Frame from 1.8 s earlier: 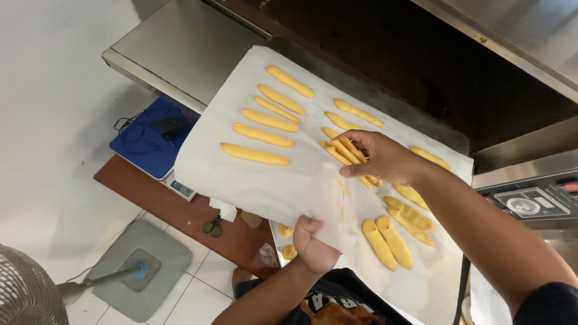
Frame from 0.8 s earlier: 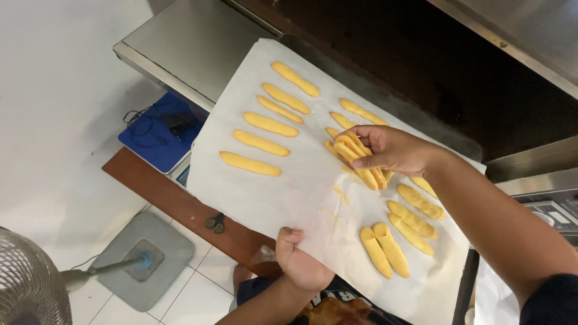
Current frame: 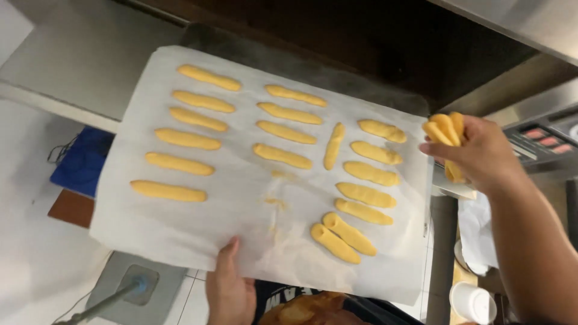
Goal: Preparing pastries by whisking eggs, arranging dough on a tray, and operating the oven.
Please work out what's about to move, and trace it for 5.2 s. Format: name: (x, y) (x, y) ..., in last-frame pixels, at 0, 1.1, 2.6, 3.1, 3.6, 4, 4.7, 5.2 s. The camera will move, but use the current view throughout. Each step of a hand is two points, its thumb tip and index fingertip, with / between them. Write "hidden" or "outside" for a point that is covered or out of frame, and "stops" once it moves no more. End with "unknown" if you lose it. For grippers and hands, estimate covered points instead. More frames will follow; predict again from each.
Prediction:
white parchment sheet with ladyfingers: (271, 172) (273, 143) hidden hidden hidden hidden hidden hidden
bunch of yellow ladyfingers: (448, 140) (426, 289) outside outside outside outside outside outside
left hand: (240, 241)/(226, 211) (237, 178)/(231, 164) outside outside outside outside outside outside
right hand: (441, 160)/(437, 149) (402, 280)/(409, 277) outside outside outside outside outside outside

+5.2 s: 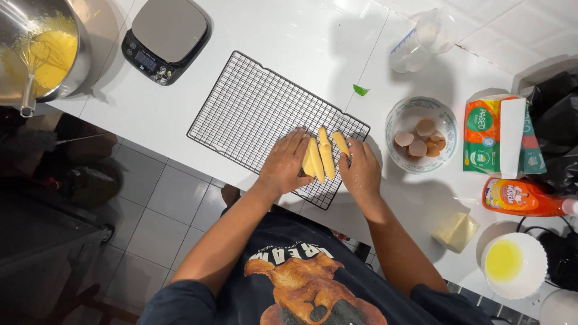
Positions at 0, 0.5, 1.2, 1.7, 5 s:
bunch of yellow ladyfingers: (322, 155) (320, 152) (294, 165) hidden hidden
left hand: (312, 181)/(309, 139) (309, 181)/(307, 139) (167, 274)/(191, 278) (24, 298)/(63, 291) unknown
right hand: (344, 155)/(349, 141) (318, 163)/(334, 147) (239, 219)/(239, 216) (11, 198)/(11, 187) outside

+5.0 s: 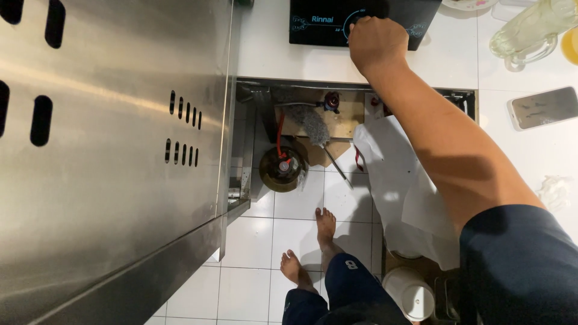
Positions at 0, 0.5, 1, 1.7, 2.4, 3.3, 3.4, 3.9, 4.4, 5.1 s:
right hand: (356, 28)/(367, 41) (356, 29)/(370, 41) outside outside outside outside outside outside outside outside

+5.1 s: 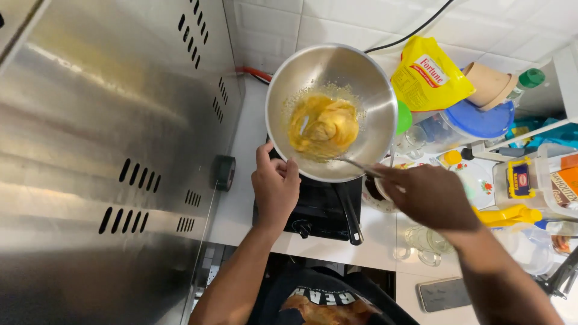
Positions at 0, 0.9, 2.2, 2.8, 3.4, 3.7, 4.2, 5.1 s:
metal balloon whisk: (348, 160) (366, 152) (375, 139) (369, 159) (363, 127) (354, 130) (371, 118) (365, 158)
right hand: (387, 173)/(379, 158) (405, 166)/(397, 159) (391, 172)/(391, 172) (401, 165)/(388, 154) (386, 155)/(376, 145) (384, 151)/(371, 144) (397, 137)/(388, 136) (403, 169)/(385, 159)

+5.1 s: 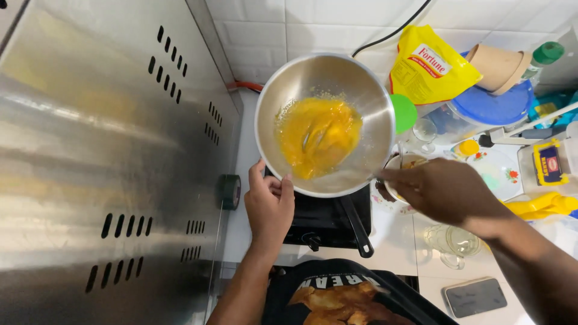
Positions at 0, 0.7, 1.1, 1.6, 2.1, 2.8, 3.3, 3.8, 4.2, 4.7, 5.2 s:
metal balloon whisk: (361, 168) (350, 173) (368, 130) (365, 126) (368, 127) (379, 139) (374, 141) (376, 138) (351, 147) (365, 158) (358, 174)
right hand: (402, 177)/(382, 168) (395, 173)/(380, 165) (387, 148)/(387, 143) (387, 145)/(376, 137) (384, 143)/(383, 141) (407, 142)/(396, 135) (395, 134)/(390, 135) (393, 132)/(389, 136) (386, 151)/(375, 147) (401, 160)/(388, 153) (398, 173)/(388, 170)

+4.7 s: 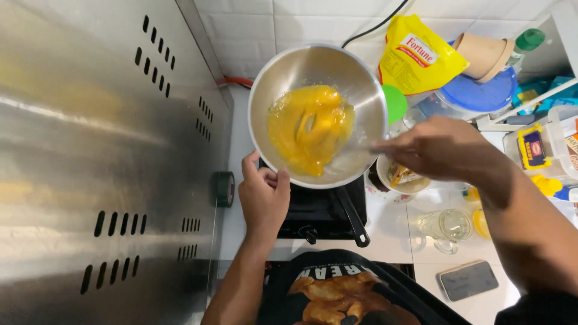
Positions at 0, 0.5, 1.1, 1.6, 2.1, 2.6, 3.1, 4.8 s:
large steel mixing bowl: (318, 116) (318, 118) (316, 119) (316, 117) (320, 122) (321, 171) hidden hidden
metal balloon whisk: (359, 148) (353, 165) (355, 125) (354, 120) (360, 137) (355, 188) hidden hidden
left hand: (286, 171)/(263, 154) (286, 169)/(262, 154) (286, 172)/(263, 155) (282, 171)/(260, 156) (283, 173)/(258, 156) (266, 228)/(241, 215) outside outside
right hand: (394, 149)/(382, 143) (392, 162)/(382, 160) (378, 142)/(370, 136) (369, 143)/(369, 142) (369, 165)/(365, 168) outside outside outside

